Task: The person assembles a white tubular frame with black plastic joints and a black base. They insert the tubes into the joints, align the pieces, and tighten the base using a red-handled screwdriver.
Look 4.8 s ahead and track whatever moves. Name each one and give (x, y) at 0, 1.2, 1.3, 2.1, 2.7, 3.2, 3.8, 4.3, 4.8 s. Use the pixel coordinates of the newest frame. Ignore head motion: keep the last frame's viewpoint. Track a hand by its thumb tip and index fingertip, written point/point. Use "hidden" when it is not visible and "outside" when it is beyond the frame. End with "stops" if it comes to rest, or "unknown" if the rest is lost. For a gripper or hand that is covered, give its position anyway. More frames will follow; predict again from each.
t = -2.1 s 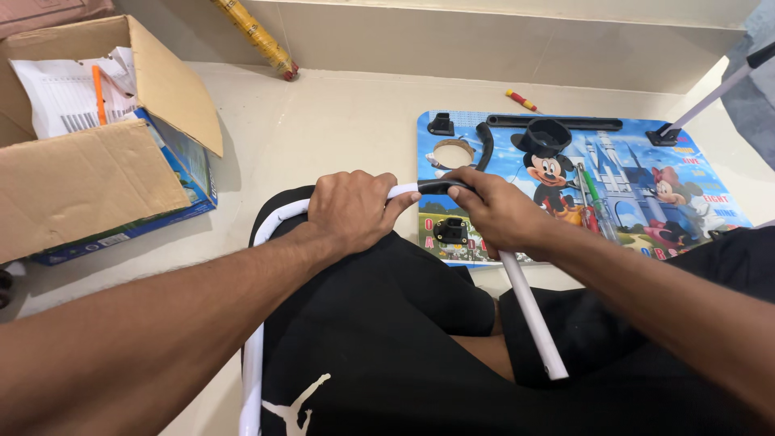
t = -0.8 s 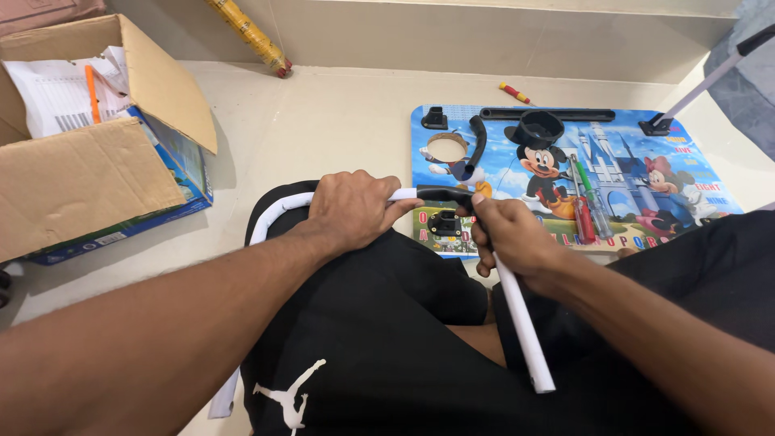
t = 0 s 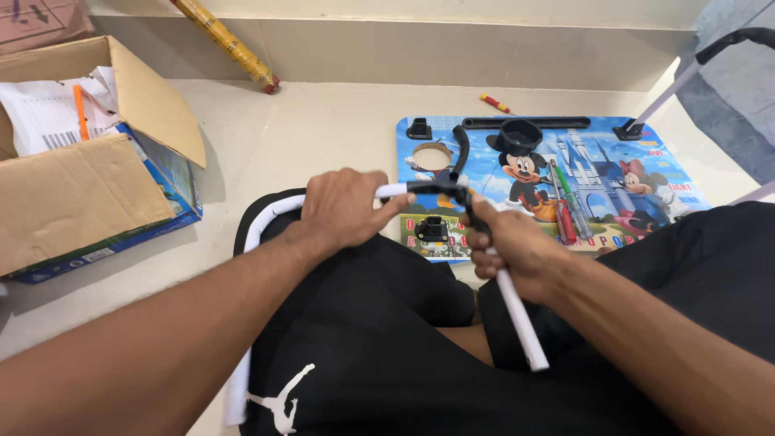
white U-shaped tube frame: (383, 191) (411, 140) (412, 141) (349, 135) (341, 165) (341, 168) (345, 156) (340, 146) (341, 145)
curved black plastic sleeve: (464, 148) (464, 148) (464, 148) (464, 148) (464, 148) (464, 152) (515, 126) (553, 174) (556, 190)
left hand: (412, 202)/(380, 197) (408, 139)/(393, 174) (407, 142)/(392, 176) (346, 142)/(360, 175) (341, 170)/(361, 197) (340, 174)/(357, 199) (343, 163)/(362, 184) (338, 154)/(358, 178) (338, 153)/(360, 177)
right hand: (477, 199)/(464, 226) (520, 109)/(510, 140) (521, 112)/(513, 138) (488, 197)/(475, 199) (488, 185)/(481, 169) (470, 196)/(457, 182) (503, 150)/(507, 141) (537, 194)/(535, 184) (536, 206)/(538, 196)

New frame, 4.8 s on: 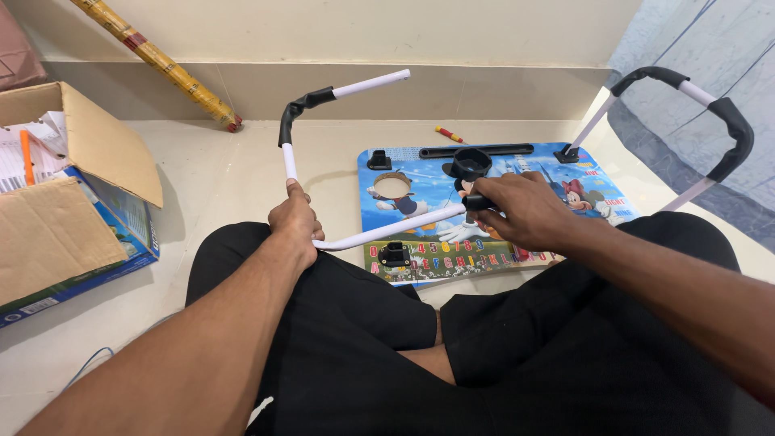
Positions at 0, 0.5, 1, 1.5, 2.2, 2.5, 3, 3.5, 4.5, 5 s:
white U-shaped tube frame: (291, 171) (284, 169) (296, 158) (346, 146) (385, 198) (394, 200) (348, 169) (362, 155) (381, 219) (391, 207)
curved black plastic sleeve: (480, 201) (471, 201) (425, 215) (432, 216) (458, 190) (462, 184) (466, 204) (466, 211) (465, 239) (466, 236)
left hand: (288, 179)/(312, 201) (283, 177)/(305, 204) (292, 166)/(314, 188) (350, 155)/(373, 171) (392, 216)/(388, 191) (397, 215)/(381, 202) (405, 237)/(389, 221) (417, 232)/(401, 217) (400, 241)/(369, 226) (407, 228)/(389, 212)
right hand: (479, 218)/(480, 208) (465, 218)/(471, 197) (420, 231)/(427, 216) (393, 239)/(401, 217) (419, 218)/(425, 203) (427, 223)/(434, 205) (427, 247)/(442, 234) (414, 242)/(440, 234) (479, 243)/(478, 237) (480, 248)/(480, 235)

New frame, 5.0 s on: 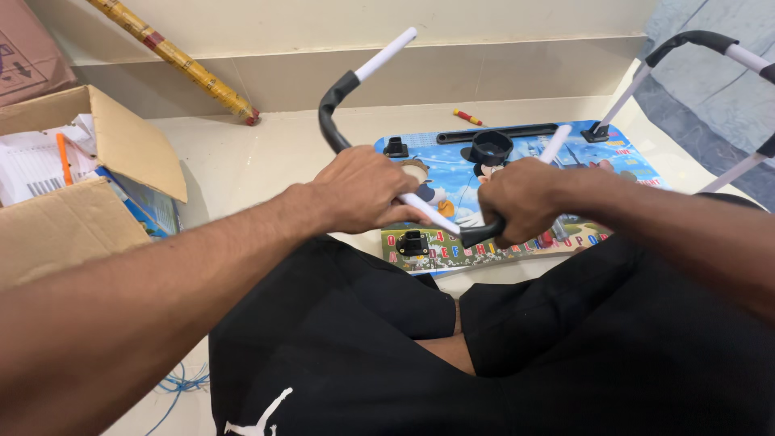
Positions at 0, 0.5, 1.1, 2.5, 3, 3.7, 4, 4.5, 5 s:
white U-shaped tube frame: (409, 200) (409, 183) (409, 173) (404, 163) (397, 183) (388, 161) (391, 160) (403, 159) (407, 163)
curved black plastic sleeve: (489, 228) (494, 203) (497, 194) (477, 178) (484, 208) (483, 161) (491, 155) (505, 152) (514, 154)
left hand: (427, 222)/(407, 205) (434, 202)/(413, 189) (436, 194)/(409, 188) (439, 177)/(395, 184) (427, 200)/(386, 193) (419, 171)/(371, 180) (429, 170)/(383, 172) (441, 169)/(401, 173) (446, 172)/(404, 178)
right hand: (505, 239)/(505, 225) (498, 201)/(497, 197) (496, 193)/(496, 190) (481, 194)/(494, 185) (487, 233)/(498, 216) (468, 180)/(477, 133) (515, 125)/(492, 152) (517, 114)/(501, 135) (516, 122)/(509, 141)

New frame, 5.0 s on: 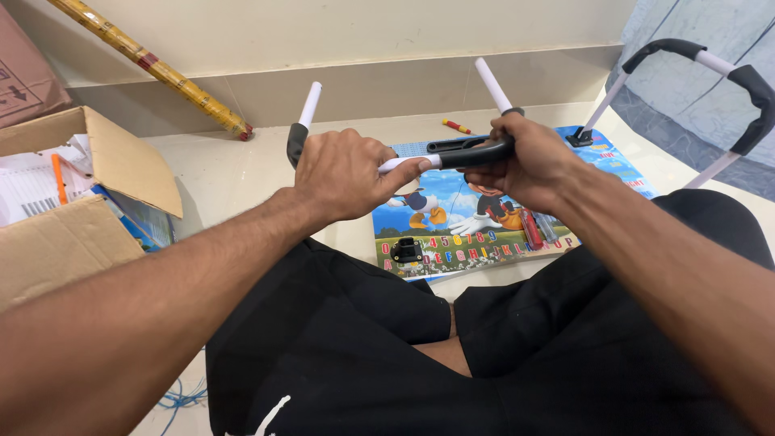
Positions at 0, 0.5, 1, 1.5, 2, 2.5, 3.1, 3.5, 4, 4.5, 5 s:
white U-shaped tube frame: (390, 165) (384, 155) (388, 117) (367, 144) (345, 130) (334, 137) (344, 134) (353, 126) (385, 94) (403, 87) (429, 95)
curved black plastic sleeve: (492, 153) (490, 149) (481, 152) (457, 169) (419, 184) (410, 195) (400, 211) (400, 200) (418, 179) (438, 162) (449, 163)
left hand: (426, 171)/(387, 180) (420, 164)/(382, 167) (418, 134)/(420, 167) (414, 149)/(424, 166) (363, 140)/(389, 148) (341, 150)/(371, 161) (346, 147)/(376, 167) (367, 141)/(384, 159) (405, 109)/(414, 132) (426, 102)/(432, 119) (452, 119)/(462, 130)
right hand: (492, 123)/(486, 141) (496, 118)/(483, 139) (494, 124)/(492, 134) (473, 136)/(467, 147) (461, 154)/(449, 167) (444, 167)/(434, 178) (438, 200)/(433, 210) (444, 193)/(433, 203) (459, 199)/(457, 214) (451, 224)/(476, 215) (445, 228)/(451, 222)

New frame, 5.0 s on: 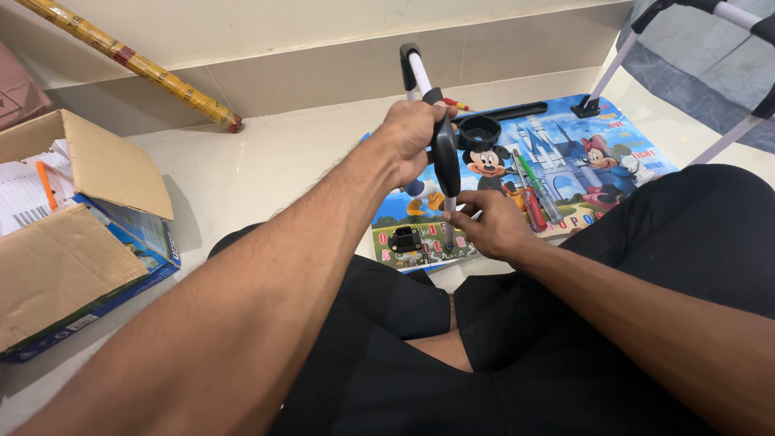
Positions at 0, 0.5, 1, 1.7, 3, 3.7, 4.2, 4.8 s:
white U-shaped tube frame: (420, 75) (419, 76) (432, 53) (406, 48) (370, 65) (388, 61) (401, 63) (422, 77)
curved black plastic sleeve: (444, 148) (451, 140) (457, 98) (430, 91) (407, 107) (412, 113) (425, 111) (439, 117)
left hand: (446, 100)/(457, 111) (445, 102)/(457, 127) (396, 205)/(390, 196) (396, 248)/(393, 225) (397, 237)/(397, 224) (396, 234)/(397, 230) (396, 236)/(399, 220) (399, 238)/(399, 223)
right hand: (442, 217)/(450, 210) (444, 221)/(451, 214) (438, 204)/(440, 205) (409, 200)/(408, 198) (401, 208)/(400, 204) (397, 212)/(397, 205) (405, 210)/(403, 203) (411, 212)/(413, 210)

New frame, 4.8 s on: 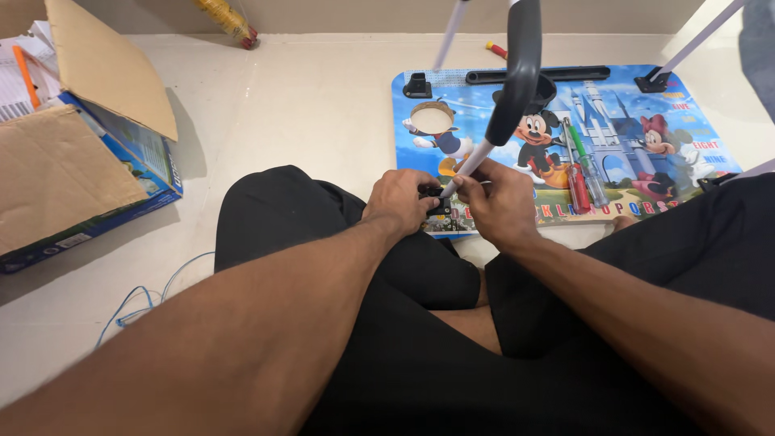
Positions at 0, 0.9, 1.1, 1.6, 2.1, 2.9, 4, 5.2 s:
white U-shaped tube frame: (518, 10) (500, 21) (497, 10) (461, 12) (462, 13) (445, 1) outside (395, 80)
curved black plastic sleeve: (523, 67) (501, 69) (497, 69) (464, 61) (465, 64) (444, 89) (417, 86) (388, 190)
left hand: (436, 202)/(438, 185) (435, 208)/(440, 186) (436, 209)/(441, 182) (452, 186)/(443, 179) (449, 184)/(441, 178) (419, 185)/(432, 172) (418, 19)/(425, 48) (406, 121)/(395, 106)
right hand: (461, 176)/(461, 174) (452, 177)/(448, 168) (456, 182)/(447, 170) (459, 181)/(448, 167) (459, 199)/(453, 187) (453, 182)/(446, 183) (450, 141)/(446, 141) (421, 107)/(417, 98)

